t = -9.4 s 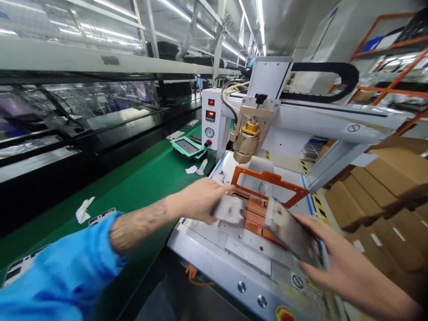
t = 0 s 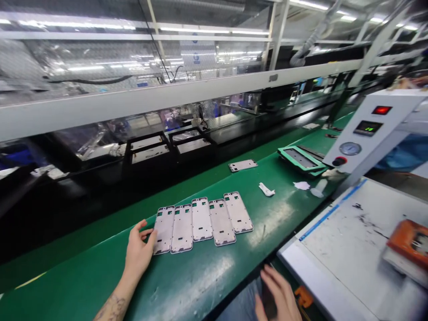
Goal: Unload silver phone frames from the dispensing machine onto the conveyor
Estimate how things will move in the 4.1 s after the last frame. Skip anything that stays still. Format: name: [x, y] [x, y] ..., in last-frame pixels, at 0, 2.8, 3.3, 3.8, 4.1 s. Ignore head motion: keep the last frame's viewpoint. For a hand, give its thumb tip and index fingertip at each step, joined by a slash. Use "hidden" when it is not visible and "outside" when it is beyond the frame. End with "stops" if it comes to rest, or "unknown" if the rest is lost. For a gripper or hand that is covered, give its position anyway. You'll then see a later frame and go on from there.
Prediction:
orange hinged fixture lid: [411, 244] outside outside stops
silver phone frame: [421, 243] [421, 243] outside [265, 201] [222, 184]
silver phone frame: [164, 229] hidden hidden outside outside
left hand: [155, 228]/[145, 221] outside outside [260, 208]/[267, 191] [220, 188]/[221, 175]

